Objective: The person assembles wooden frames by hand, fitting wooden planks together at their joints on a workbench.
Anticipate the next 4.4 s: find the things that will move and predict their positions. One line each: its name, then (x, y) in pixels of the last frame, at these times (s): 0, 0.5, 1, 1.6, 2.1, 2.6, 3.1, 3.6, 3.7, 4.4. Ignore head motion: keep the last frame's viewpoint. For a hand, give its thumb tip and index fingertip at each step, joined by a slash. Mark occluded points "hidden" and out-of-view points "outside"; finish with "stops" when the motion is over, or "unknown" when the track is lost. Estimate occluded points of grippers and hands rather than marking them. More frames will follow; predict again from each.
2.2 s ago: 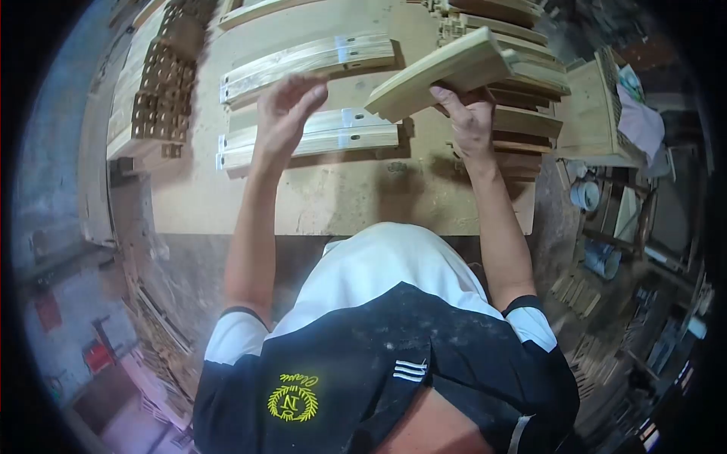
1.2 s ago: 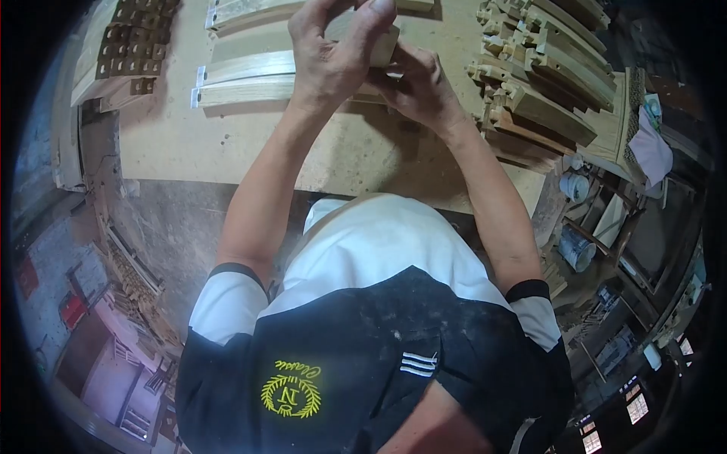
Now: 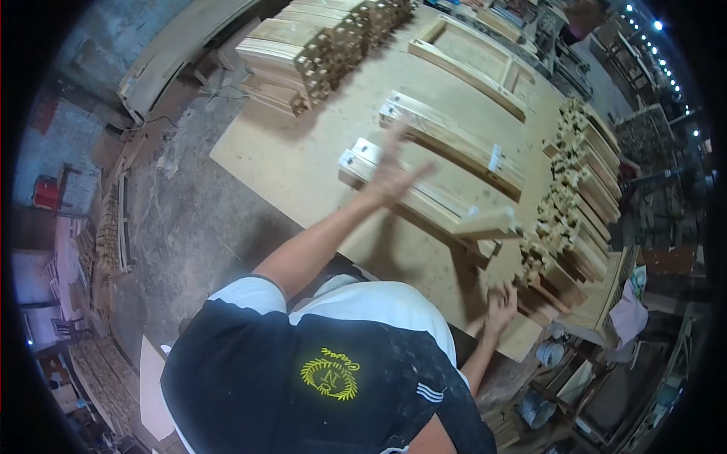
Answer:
curved wooden crosspiece with tenons: (270, 95) (251, 88) (252, 136) (324, 103) (331, 96) (341, 103) (343, 106) (350, 119) (345, 121) (345, 140)
left hand: (432, 167)/(403, 119) (270, 95)/(264, 95) (236, 173)/(256, 164) (309, 66)/(331, 65) (365, 91)/(370, 83) (363, 96)/(361, 92) (299, 100)/(331, 101) (321, 106)/(345, 119) (328, 113)/(350, 132) (322, 118)/(335, 132)
right hand: (494, 290)/(506, 281) (439, 230)/(446, 222) (370, 187)/(375, 176) (336, 138)/(348, 120) (340, 138)/(355, 120) (348, 150)/(359, 122) (357, 123)/(384, 108) (353, 139)/(366, 112) (342, 139)/(350, 107) (489, 261)/(490, 260)

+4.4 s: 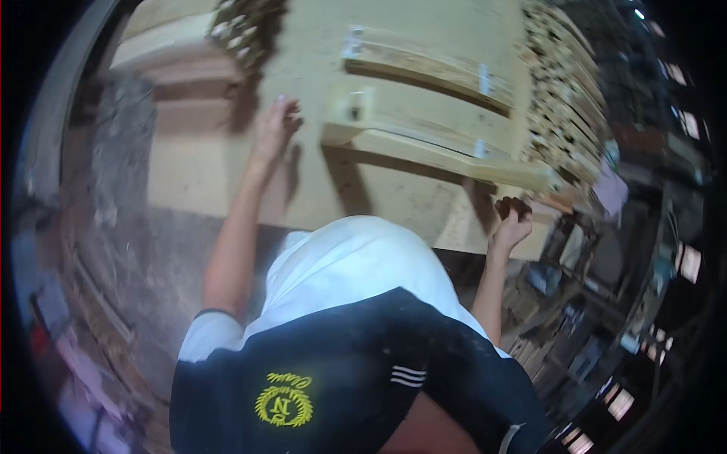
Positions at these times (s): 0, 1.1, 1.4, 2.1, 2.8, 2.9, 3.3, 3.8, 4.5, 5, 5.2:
short wooden crosspiece with tenons: (511, 173) (511, 173) (511, 173) (511, 173) (508, 165) (507, 165) (506, 158) (497, 157) (488, 16) outside outside
curved wooden crosspiece with tenons: (346, 117) (346, 117) (346, 117) (346, 117) (346, 117) (346, 117) (346, 117) (346, 117) outside outside outside
long wooden rail with mortises: (411, 151) (411, 151) (411, 151) (411, 151) (411, 151) (411, 151) (411, 151) (411, 151) outside outside outside
long wooden rail with mortises: (418, 129) (511, 137) (511, 139) (543, 160) (577, 186) (575, 189) (591, 233) (537, 169) (474, 17) (469, 0) (469, 0)
long wooden rail with mortises: (427, 77) (427, 77) (427, 77) (427, 77) (427, 77) (427, 77) (427, 77) (427, 77) (427, 77) (428, 115) (421, 158)
long wooden rail with mortises: (429, 58) (429, 58) (429, 58) (429, 58) (429, 58) (429, 58) (429, 58) (429, 58) (429, 58) (435, 95) (437, 140)
left hand: (278, 96)/(298, 104) (295, 103)/(326, 64) (356, 76)/(363, 48) (359, 91)/(360, 45) (554, 200)/(552, 163) (554, 197)/(552, 156) (662, 220)/(663, 122) (555, 181)/(483, 144) (473, 29)/(448, 3) (466, 136)/(473, 88) (459, 179)/(467, 126)
right hand: (514, 199)/(513, 197) (609, 190)/(609, 185) (599, 186)/(600, 181) (595, 184)/(595, 178) (518, 182)/(535, 163) (519, 185)/(534, 166) (514, 184)/(526, 168) (509, 180)/(526, 165) (509, 172)/(508, 167) (501, 188)/(501, 181) (507, 196)/(511, 191)

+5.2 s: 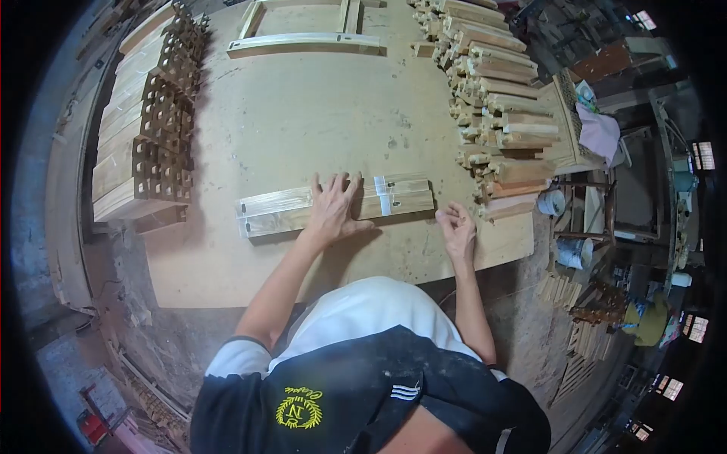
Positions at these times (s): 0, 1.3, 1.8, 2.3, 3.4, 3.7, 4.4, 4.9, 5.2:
long wooden rail with mortises: (338, 213) (336, 210) (342, 206) (315, 210) stops
long wooden rail with mortises: (335, 195) (312, 189) stops
short wooden crosspiece with tenons: hidden (533, 176) (543, 195) (506, 238) (399, 154) (400, 166) (391, 167) stops
curved wooden crosspiece with tenons: hidden hidden hidden hidden hidden hidden (151, 241) (138, 245) (154, 262)
left hand: (368, 223)/(351, 170) (213, 202)/(208, 195) (283, 212)/(271, 195) (456, 225)/(453, 206) (419, 142)/(409, 139) (413, 151)/(403, 148) (178, 217)/(152, 237) (152, 234)/(139, 245) (172, 267)/(167, 254)
right hand: (437, 214)/(448, 204) (529, 164)/(549, 176) (541, 209)/(554, 197) (518, 244)/(492, 230) (403, 178)/(403, 166) (406, 182)/(405, 171) (459, 274)/(459, 264) (363, 263)/(364, 246) (326, 268)/(329, 245)

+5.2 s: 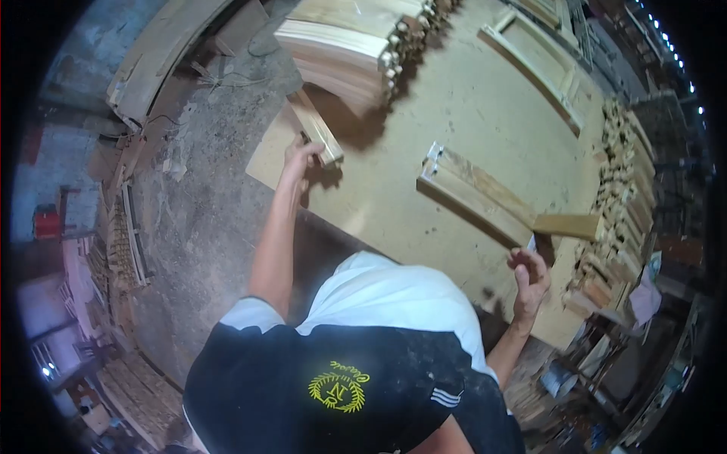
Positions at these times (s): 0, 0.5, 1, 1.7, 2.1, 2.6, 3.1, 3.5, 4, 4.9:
long wooden rail with mortises: (477, 211) (477, 211) (477, 211) (477, 211) (477, 211) (487, 215) (515, 243) (579, 193) (577, 181) (578, 187)
curved wooden crosspiece with tenons: (315, 127) (459, 151) (474, 119) (461, 132) (464, 132) (459, 141) stops
left hand: (322, 148)/(319, 132) (422, 185)/(439, 139) (449, 147)/(467, 115) (436, 151)/(454, 123) (441, 156)/(460, 128) (428, 167)/(419, 177) (422, 182)/(431, 187) (489, 83)/(484, 99) (487, 77)/(484, 85) (469, 82)/(475, 74)
right hand: (520, 266)/(524, 250) (469, 166)/(480, 134) (476, 125)/(487, 106) (458, 142)/(483, 117) (458, 147)/(492, 114) (563, 262)/(558, 268) (598, 303)/(586, 294) (642, 274)/(644, 272) (642, 260)/(644, 257) (630, 242)/(631, 238)

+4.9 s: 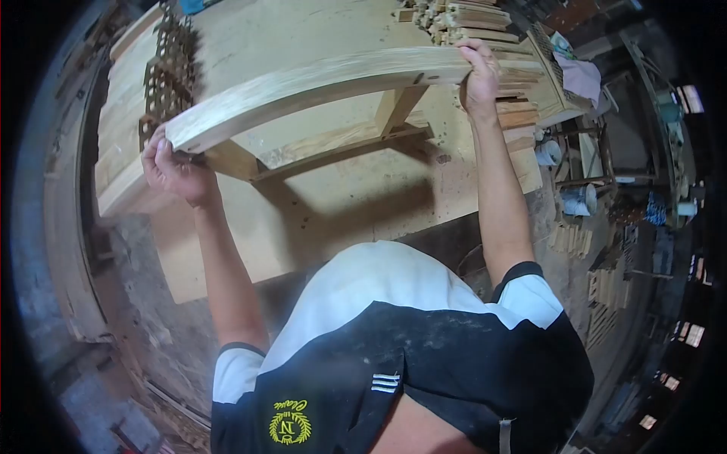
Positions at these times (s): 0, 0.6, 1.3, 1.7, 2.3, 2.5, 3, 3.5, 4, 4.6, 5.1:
long wooden rail with mortises: (312, 85) (327, 87) (385, 88) (331, 101) (331, 23) stops
long wooden rail with mortises: (335, 148) (335, 148) (355, 132) (303, 37) outside stops
short wooden crosspiece with tenons: (398, 107) (398, 107) (405, 106) (356, 59) hidden hidden hidden hidden hidden hidden outside
curved wooden crosspiece with tenons: (233, 160) (233, 160) (237, 112) (241, 91) hidden hidden hidden hidden hidden hidden hidden
batch of long mortised wooden rails: hidden hidden hidden hidden (520, 396) (520, 396) (520, 396) (520, 396) (511, 401) (518, 384) (514, 361)
left hand: (161, 146)/(163, 133) (311, 67)/(274, 64) (339, 116)/(309, 61) (324, 121)/(310, 95) (348, 99)/(344, 81) (311, 306)/(317, 289) (402, 406)/(411, 399) (558, 353)/(558, 351) (546, 373)/(542, 374) (549, 364)/(546, 363) (537, 343)/(537, 319)
right hand: (462, 49)/(459, 45) (466, 48)/(458, 44) (504, 89)/(492, 70) (473, 179)/(476, 177) (437, 257)/(445, 252) (347, 364)/(355, 355) (398, 447)/(400, 441) (450, 451)/(448, 447) (463, 444)/(465, 443) (493, 437)/(486, 422) (536, 398)/(525, 376)

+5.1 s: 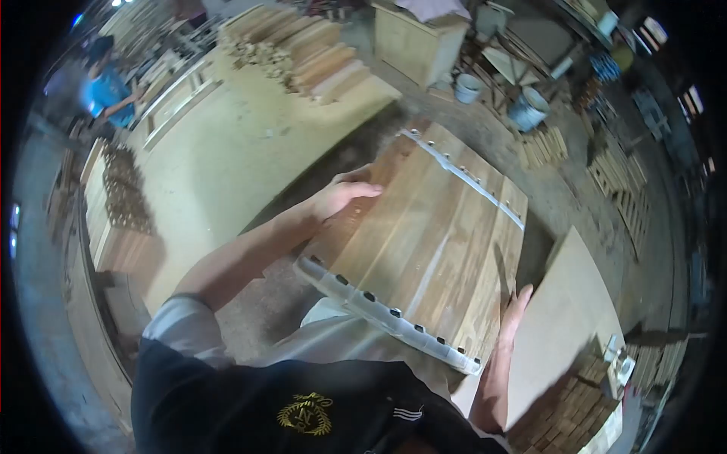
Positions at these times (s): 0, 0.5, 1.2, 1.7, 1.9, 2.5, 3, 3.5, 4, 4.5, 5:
batch of long mortised wooden rails: (423, 247) (256, 211) (237, 182) (223, 171) (217, 165) stops
pair of long mortised wooden rails: hidden hidden hidden (236, 191) (225, 182) (208, 175) (231, 180) (237, 179) (211, 158) stops
short wooden crosspiece with tenons: hidden hidden hidden hidden hidden (319, 86) (319, 86) (319, 79) (323, 94) (291, 109) (244, 145)
left hand: (377, 190)/(384, 178) (197, 198)/(216, 202) (198, 147)/(200, 159) (170, 238)/(175, 244) (182, 228)/(189, 230) (161, 231)/(163, 236) (230, 205)/(208, 179) (242, 207)/(225, 178) (257, 146)/(248, 139) (246, 105)/(247, 102) (217, 120)/(217, 117)
right hand: (531, 284)/(506, 273) (304, 192)/(308, 188) (220, 180)/(241, 198) (275, 138)/(287, 136) (265, 144)/(278, 137) (250, 129)/(265, 123) (298, 83)/(321, 80) (299, 76)/(329, 71) (315, 88)/(303, 92) (271, 123)/(267, 123) (247, 142)/(239, 135)

